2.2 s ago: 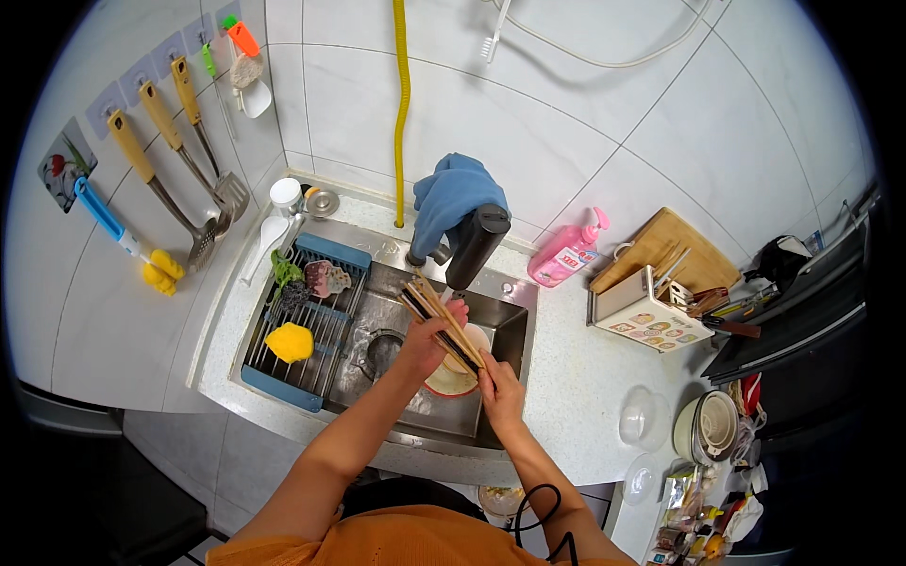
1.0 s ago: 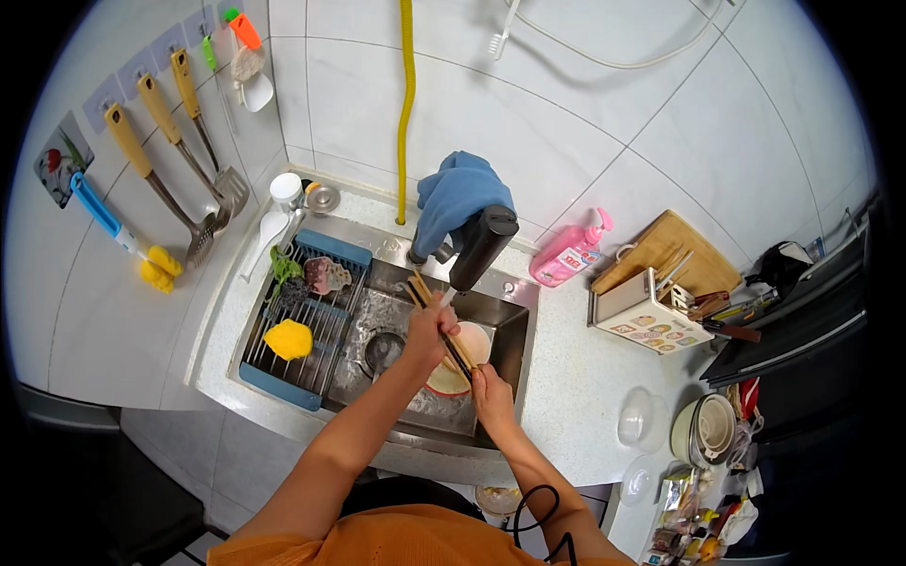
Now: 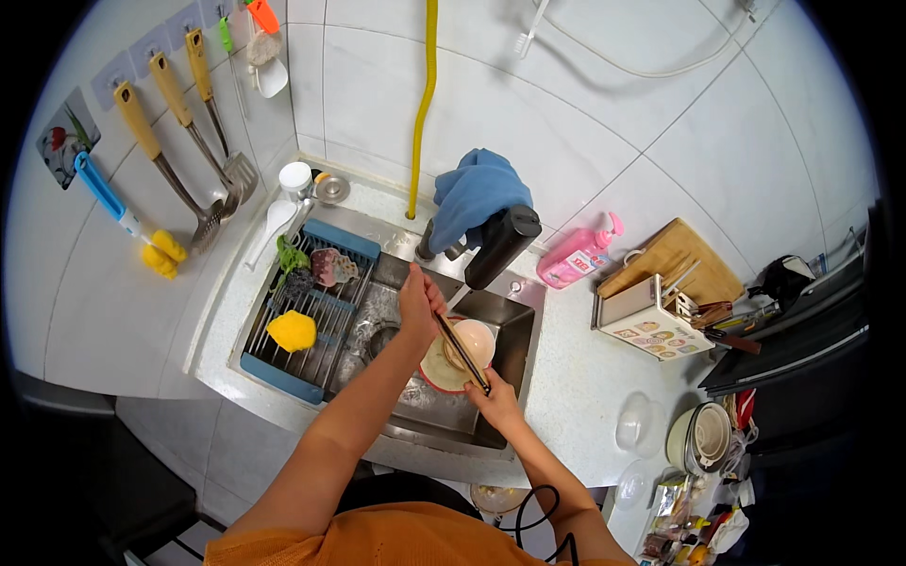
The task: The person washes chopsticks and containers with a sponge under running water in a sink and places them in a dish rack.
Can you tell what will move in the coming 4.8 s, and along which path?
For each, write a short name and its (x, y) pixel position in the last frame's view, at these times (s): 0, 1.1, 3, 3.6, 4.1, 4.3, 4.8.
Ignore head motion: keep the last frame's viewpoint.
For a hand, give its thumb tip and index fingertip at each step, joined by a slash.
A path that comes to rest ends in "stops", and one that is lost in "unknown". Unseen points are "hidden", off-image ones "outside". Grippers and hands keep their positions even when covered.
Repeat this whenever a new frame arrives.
bundle of chopsticks: (459, 345) (289, 358) (333, 311) (422, 315) (449, 323) (428, 310) (438, 312)
yellow and pink sponge: (292, 331) (292, 331) (393, 324) (468, 320) (476, 318) (478, 322) (486, 319)
left hand: (415, 266)/(425, 282) (299, 351)/(299, 343) (331, 327)/(329, 317) (420, 324)/(420, 319) (440, 331)/(439, 323) (429, 319)/(429, 312) (433, 325)/(433, 316)
right hand: (467, 385)/(476, 377) (365, 338)/(363, 330) (404, 327)/(410, 312) (475, 329)/(475, 314) (483, 317)/(466, 307) (485, 317)/(470, 307) (517, 324)/(487, 304)

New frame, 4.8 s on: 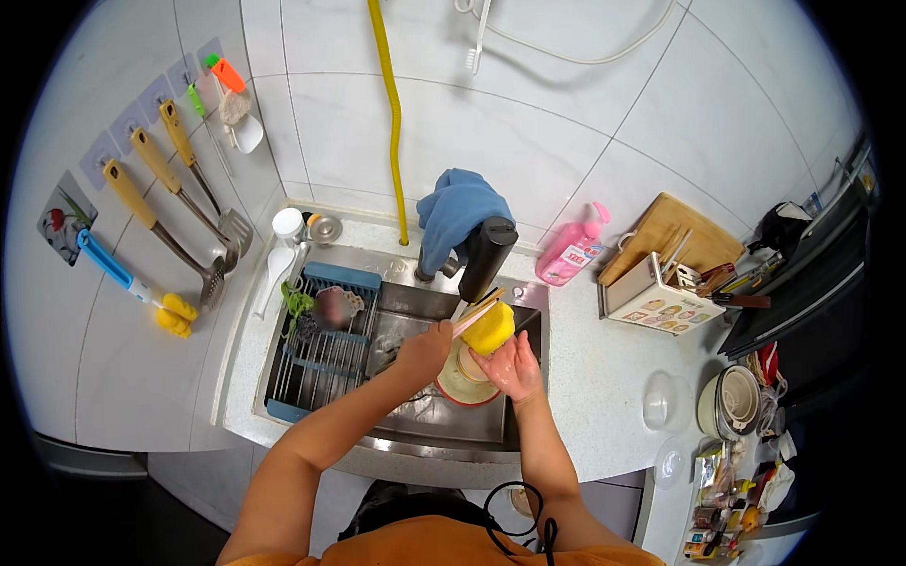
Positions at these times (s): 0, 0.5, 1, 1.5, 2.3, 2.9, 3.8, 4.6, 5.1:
bundle of chopsticks: (446, 330) (454, 344) (460, 344) (453, 338) (439, 360) (447, 336) (449, 343) (450, 344) (457, 346)
yellow and pink sponge: (488, 328) (477, 324) (489, 315) (479, 317) (462, 327) (497, 307) (471, 319) (476, 321) (479, 322)
left hand: (443, 343)/(442, 335) (448, 355)/(447, 347) (408, 337)/(430, 347) (390, 342)/(409, 345) (434, 365)/(454, 381) (397, 357)/(398, 352) (417, 372)/(418, 361) (425, 371)/(422, 362) (443, 383)/(450, 392)
right hand: (522, 328)/(490, 314) (473, 313)/(473, 310) (500, 293)/(494, 295) (490, 297)/(485, 293) (465, 309)/(460, 313) (511, 297)/(506, 294) (476, 306)/(480, 299) (483, 309)/(480, 302) (485, 308)/(479, 301)

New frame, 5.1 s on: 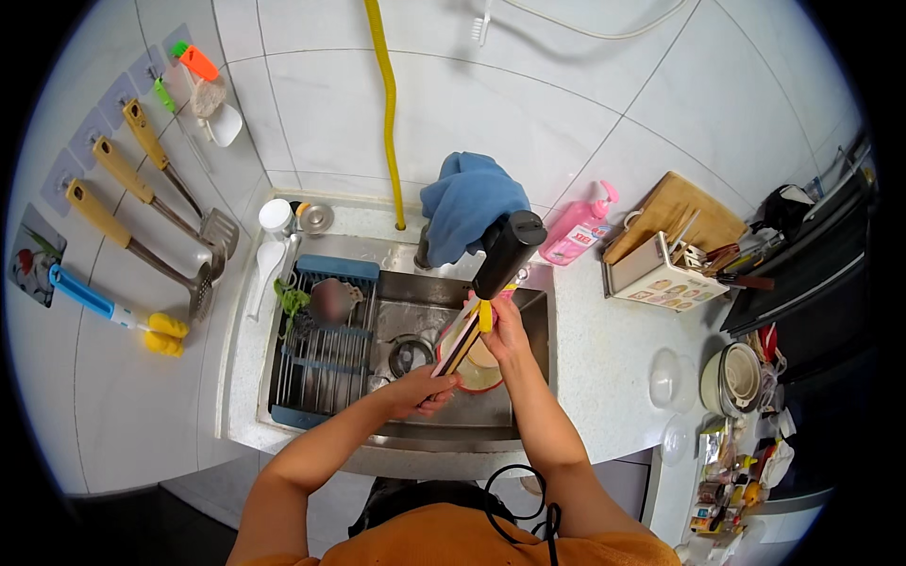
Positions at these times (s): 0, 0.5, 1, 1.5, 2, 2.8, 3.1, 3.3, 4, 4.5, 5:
bundle of chopsticks: (464, 337) (458, 342) (456, 342) (448, 353) (448, 329) (452, 346) (454, 344) (452, 355) (439, 349) (440, 364) (440, 337)
yellow and pink sponge: (487, 311) (488, 315) (499, 303) (478, 311) (460, 318) (464, 325) (490, 309) (493, 306) (458, 320) (478, 309) (452, 317)
left hand: (453, 378)/(459, 385) (427, 378)/(422, 364) (410, 348)/(439, 354) (429, 362)/(449, 381) (437, 366)/(437, 374) (438, 377)/(425, 370) (423, 384)/(413, 377) (442, 387)/(442, 392) (431, 373)/(422, 365) (436, 367)/(456, 381) (444, 369)/(446, 362)
right hand: (490, 294)/(484, 287) (481, 298)/(485, 298) (512, 277)/(501, 280) (480, 294)/(477, 287) (486, 304)/(468, 297) (460, 312)/(467, 314) (489, 293)/(489, 290) (496, 284)/(492, 281) (456, 302)/(457, 305) (486, 284)/(477, 276) (448, 310)/(453, 296)

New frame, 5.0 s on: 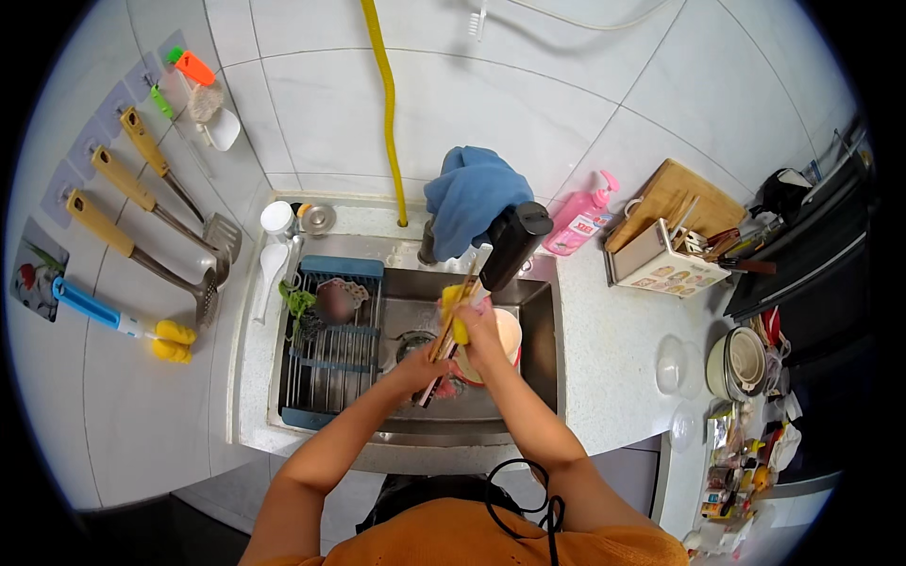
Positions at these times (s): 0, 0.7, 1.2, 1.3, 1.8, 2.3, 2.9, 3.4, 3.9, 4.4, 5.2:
bundle of chopsticks: (449, 333) (454, 355) (452, 351) (452, 353) (457, 360) (457, 357) (456, 356) (449, 342) (456, 354) (453, 347) (451, 345)
yellow and pink sponge: (460, 311) (481, 304) (485, 304) (483, 306) (488, 304) (488, 304) (489, 306) (463, 316) (480, 306) (479, 301) (477, 309)
left hand: (454, 364)/(455, 357) (455, 378)/(452, 380) (446, 365)/(454, 366) (448, 367)/(457, 368) (447, 367)/(467, 378) (452, 385)/(459, 389) (453, 381)/(462, 385) (454, 369)/(455, 375) (461, 376)/(461, 381) (453, 368)/(463, 373) (456, 377)/(458, 377)
right hand: (456, 305)/(460, 291) (478, 292)/(479, 284) (480, 292)/(481, 282) (479, 295)/(481, 283) (485, 293)/(483, 281) (509, 274)/(481, 277) (509, 274)/(477, 280) (471, 303)/(463, 296) (480, 292)/(478, 280) (481, 290)/(478, 271) (472, 307)/(469, 285)

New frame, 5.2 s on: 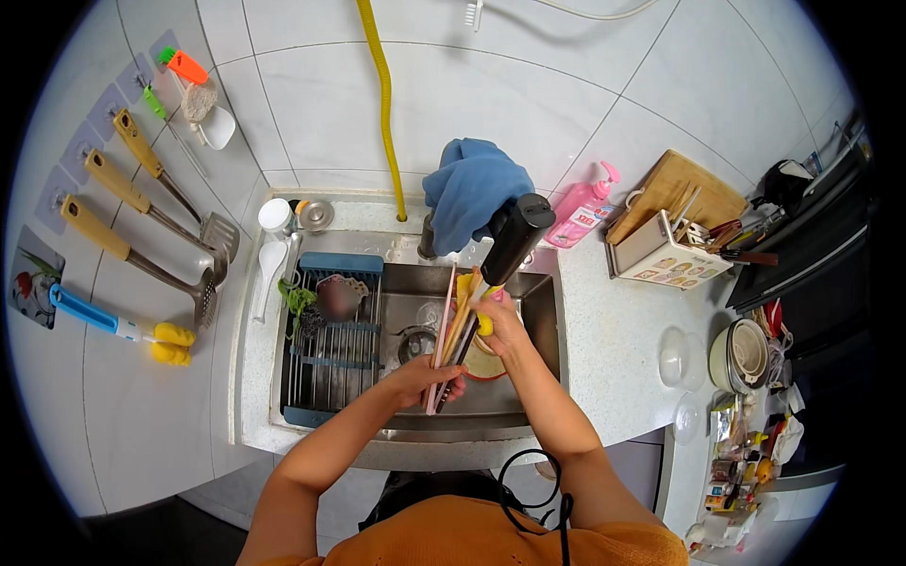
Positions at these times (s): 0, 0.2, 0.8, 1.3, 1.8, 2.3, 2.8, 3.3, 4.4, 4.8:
bundle of chopsticks: (453, 340) (455, 341) (457, 337) (460, 352) (451, 344) (453, 351) (461, 346) (452, 348) (450, 348) (453, 358)
yellow and pink sponge: (478, 303) (482, 309) (482, 316) (478, 306) (458, 314) (478, 308) (490, 309) (478, 308) (469, 306) (484, 305)
left hand: (458, 373)/(460, 372) (463, 375)/(463, 375) (461, 361)/(466, 370) (468, 377)/(464, 388) (459, 365)/(461, 378) (439, 358)/(458, 365) (428, 355)/(457, 364) (430, 352)/(452, 362) (458, 367)/(456, 376) (455, 374)/(453, 383)
right hand: (473, 301)/(469, 278) (486, 297)/(471, 284) (493, 313)/(472, 294) (468, 299)/(470, 289) (452, 303)/(452, 290) (470, 304)/(472, 288) (484, 297)/(486, 286) (471, 300)/(471, 286) (455, 303)/(478, 278) (472, 283)/(476, 280)

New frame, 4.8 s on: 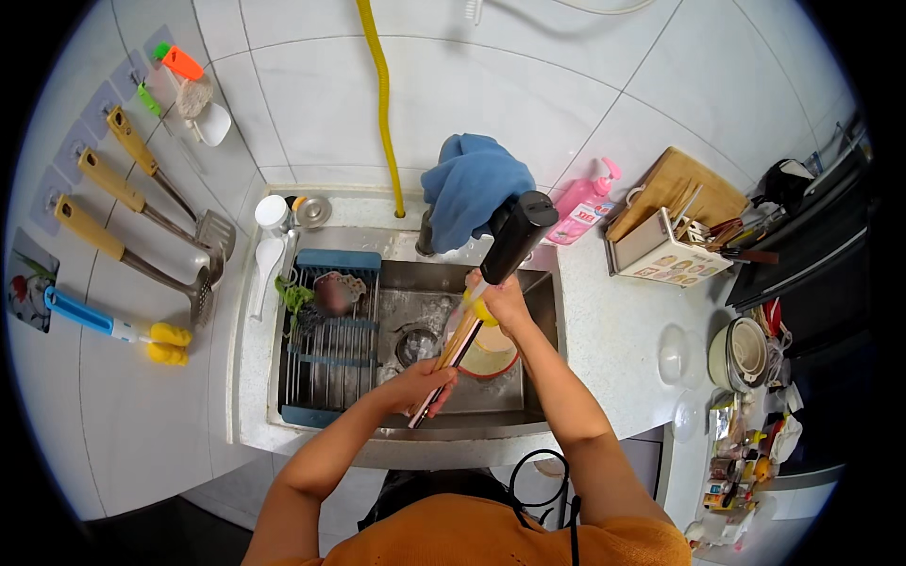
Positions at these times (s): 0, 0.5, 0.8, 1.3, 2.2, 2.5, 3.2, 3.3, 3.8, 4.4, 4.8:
bundle of chopsticks: (452, 357) (448, 342) (452, 349) (455, 340) (457, 344) (453, 333) (455, 345) (455, 344) (448, 338) (454, 346) (459, 341)
yellow and pink sponge: (483, 303) (477, 300) (489, 297) (476, 298) (483, 283) (463, 298) (487, 287) (485, 286) (462, 304) (496, 294) (482, 291)
left hand: (454, 373)/(452, 382) (436, 358)/(430, 351) (457, 368)/(455, 361) (455, 362)/(449, 356) (458, 363)/(466, 361) (457, 356)/(461, 349) (452, 364)/(462, 370) (455, 370)/(458, 369) (434, 359)/(432, 347) (444, 371)/(450, 377) (457, 368)/(449, 361)
right hand: (471, 280)/(475, 277) (474, 278)/(480, 279) (493, 268)/(487, 268) (465, 287)/(489, 268) (485, 262)/(492, 254) (452, 293)/(480, 265) (494, 255)/(486, 258) (494, 257)/(488, 259) (458, 284)/(480, 277) (503, 253)/(491, 257) (489, 263)/(490, 262)

